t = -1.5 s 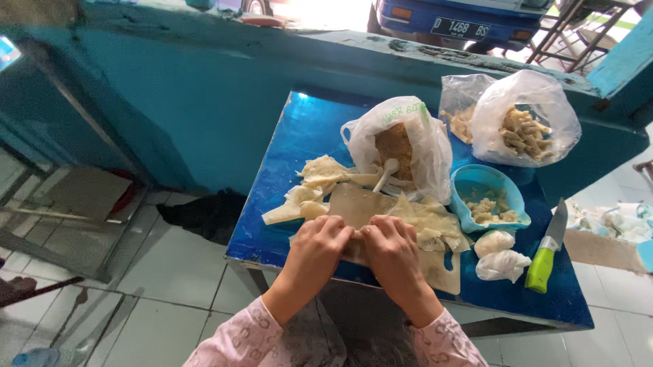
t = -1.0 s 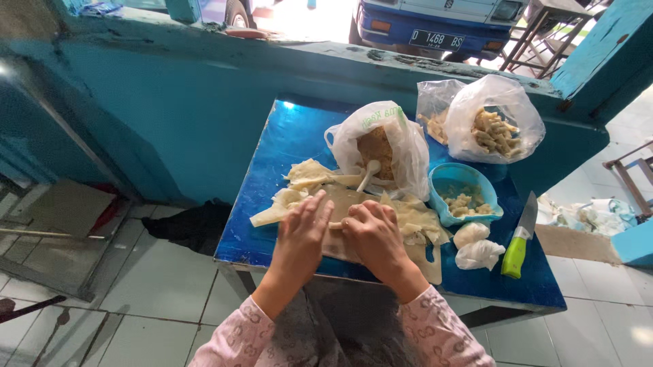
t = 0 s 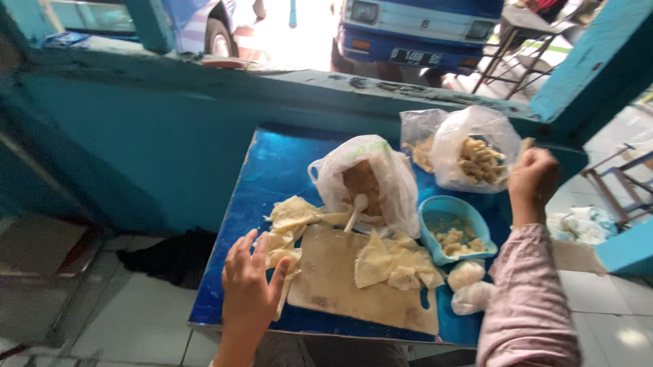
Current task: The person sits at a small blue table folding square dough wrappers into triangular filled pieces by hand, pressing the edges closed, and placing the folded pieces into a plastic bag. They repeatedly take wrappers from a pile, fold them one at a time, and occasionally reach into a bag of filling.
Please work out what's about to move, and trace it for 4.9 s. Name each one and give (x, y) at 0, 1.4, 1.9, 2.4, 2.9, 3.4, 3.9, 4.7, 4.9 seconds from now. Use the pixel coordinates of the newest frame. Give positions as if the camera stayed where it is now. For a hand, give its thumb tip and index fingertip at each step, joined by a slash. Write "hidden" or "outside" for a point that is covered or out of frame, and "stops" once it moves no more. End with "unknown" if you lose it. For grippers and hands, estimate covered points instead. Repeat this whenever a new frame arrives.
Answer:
white plastic spoon: (357, 210) (357, 210) (357, 210) (357, 210) (357, 210) (357, 210) (357, 210) (382, 197) (388, 198)
left hand: (286, 261)/(264, 235) (317, 285)/(312, 282) (324, 278)/(323, 272) (324, 282)/(315, 252) (319, 276)/(314, 253) (318, 276)/(313, 254) stops
right hand: (533, 142)/(530, 149) (343, 283)/(349, 280) (441, 255)/(444, 249) (445, 262)/(451, 252) (371, 284)/(345, 257) (396, 272)/(378, 256) (463, 277)/(448, 260) (389, 191)/(387, 192) (397, 193)/(396, 191)

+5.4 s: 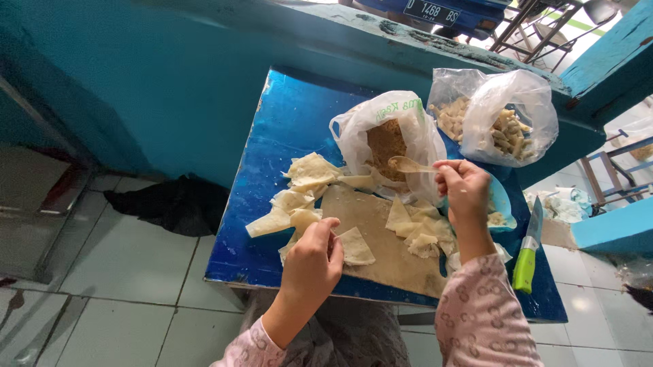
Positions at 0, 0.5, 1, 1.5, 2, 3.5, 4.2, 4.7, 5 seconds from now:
white plastic spoon: (416, 167) (374, 248) (398, 186) (396, 157) stops
dough wrapper for a filled roll: (354, 247) (354, 247) (357, 248) (353, 246) (352, 245) (352, 239) stops
left hand: (338, 239)/(336, 220) (336, 246)/(333, 223) (345, 245)/(345, 224) (346, 245)/(340, 233) (344, 247)/(341, 241) (345, 256)/(345, 253) (340, 251)/(342, 244) (344, 253)/(351, 239) (338, 252)/(342, 242)
right hand: (442, 166)/(436, 165) (403, 256)/(400, 250) (417, 218)/(418, 196) (370, 258)/(376, 255) (364, 244)/(368, 233) (359, 254)/(361, 250) (355, 245)/(357, 241) (356, 249)/(355, 241) (356, 252)/(357, 239)

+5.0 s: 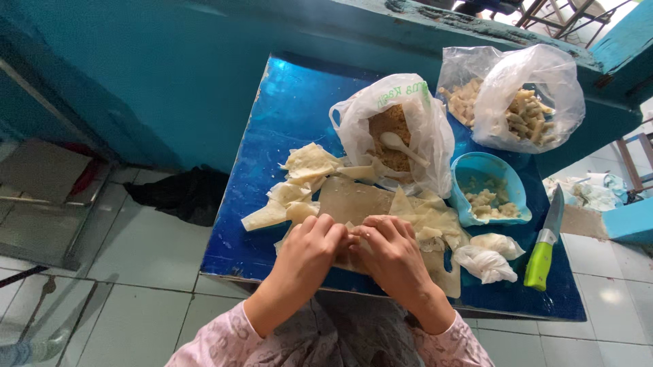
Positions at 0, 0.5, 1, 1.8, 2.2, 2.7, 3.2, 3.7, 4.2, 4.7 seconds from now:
dough wrapper for a filled roll: (350, 229) (347, 225) (343, 222) (348, 215) (341, 208) (531, 103) hidden hidden hidden hidden
square dough wrapper: hidden hidden hidden hidden hidden hidden hidden (307, 151) (303, 152) (316, 192)
left hand: (337, 246)/(341, 236) (347, 238)/(348, 214) (333, 245)/(342, 219) (293, 223)/(271, 190) (293, 221)/(271, 192) (293, 233)/(270, 202) (282, 220)/(274, 198) (267, 212)/(259, 191) (265, 224)/(273, 218) (278, 179)/(325, 172)
right hand: (356, 247)/(356, 233) (356, 237)/(352, 227) (356, 236)/(350, 220) (353, 223)/(351, 207) (342, 210)/(348, 210) (532, 93)/(527, 101) (541, 94)/(541, 109) (304, 213)/(305, 198) (320, 151)/(321, 151) (350, 211)/(336, 197)

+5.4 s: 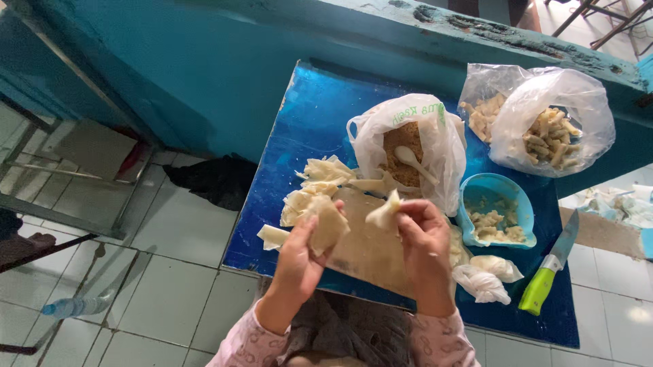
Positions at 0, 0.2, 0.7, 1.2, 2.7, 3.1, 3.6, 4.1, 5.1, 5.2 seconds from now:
square dough wrapper: hidden hidden (387, 215) (362, 222) (362, 222) (362, 222) (357, 225) (364, 249) (361, 215) (361, 215)
square dough wrapper: (326, 224) (313, 217) (304, 219) (351, 236) (343, 267) (360, 253) (348, 276) (339, 270) (368, 245) (370, 240)
torn dough wrapper: (385, 211) (343, 171) (324, 165) stops
left hand: (311, 218)/(328, 203) (297, 213)/(313, 193) (294, 216)/(307, 193) (316, 243)/(352, 220) (335, 261)/(347, 250) (350, 246)/(349, 225) (336, 280)/(345, 270) (356, 254)/(354, 244) (355, 246)/(356, 231) (357, 242)/(357, 229)
right hand: (401, 214)/(401, 206) (350, 206)/(346, 196) (387, 219)/(394, 222) (340, 250)/(349, 243) (356, 280)/(357, 262) (377, 254)/(378, 251) (374, 218)/(373, 209) (377, 239)/(376, 225) (384, 242)/(381, 234) (382, 230)/(382, 220)

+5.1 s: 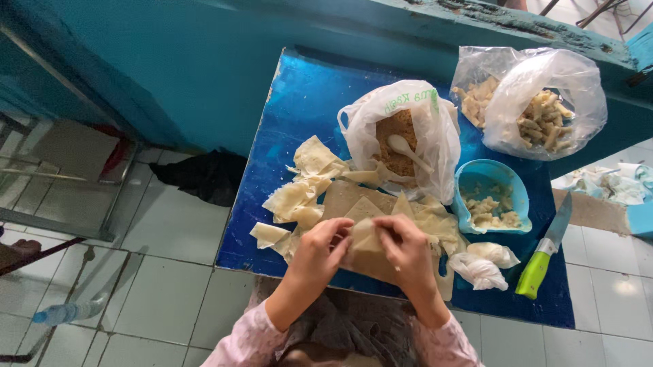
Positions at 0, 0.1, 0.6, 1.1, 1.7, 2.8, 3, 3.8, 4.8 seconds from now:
square dough wrapper: (364, 236) (365, 230) (346, 218) stops
square dough wrapper: hidden hidden hidden (315, 159) (315, 150) (348, 239) (339, 232) stops
square dough wrapper: hidden hidden hidden hidden hidden (314, 154) (314, 154) (329, 127) (342, 255)
left hand: (351, 238)/(351, 223) (353, 233)/(352, 220) (348, 220)/(339, 219) (322, 216)/(325, 217) (280, 203)/(285, 191) (334, 244)/(334, 237) (330, 240)/(322, 223) (288, 220)/(294, 211) (330, 254)/(329, 244)
right hand: (380, 232)/(376, 224) (378, 220)/(377, 210) (401, 239)/(403, 234) (401, 242)/(399, 234) (315, 144)/(315, 141) (360, 237)/(362, 232) (351, 230)/(355, 226) (340, 119)/(337, 121) (354, 249)/(359, 242)

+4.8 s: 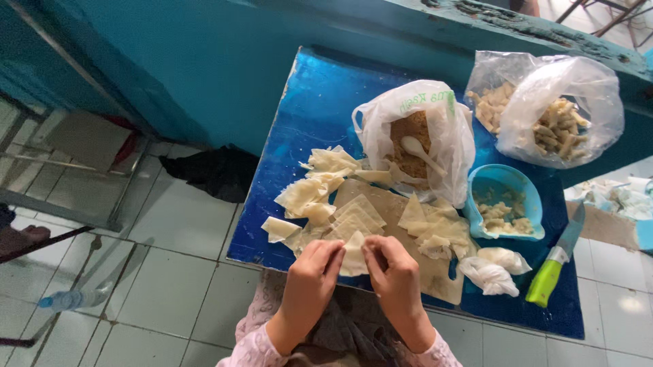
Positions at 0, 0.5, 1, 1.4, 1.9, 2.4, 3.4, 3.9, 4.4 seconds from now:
square dough wrapper: hidden (297, 192) (308, 180) (321, 249) (351, 293) (341, 260) stops
left hand: (341, 253)/(340, 243) (285, 227)/(279, 222) (277, 218)/(274, 208) (317, 238)/(327, 237) (338, 287)/(336, 280) (330, 259)/(320, 241) (318, 228)/(306, 213) (318, 228)/(307, 211) (325, 246)/(321, 243)
right hand: (365, 249)/(369, 242) (358, 221)/(360, 213) (317, 170)/(316, 171) (354, 263)/(323, 246) (369, 293)/(366, 286) (373, 256)/(377, 249) (474, 236)/(483, 225) (469, 237)/(476, 227) (440, 255)/(432, 237)

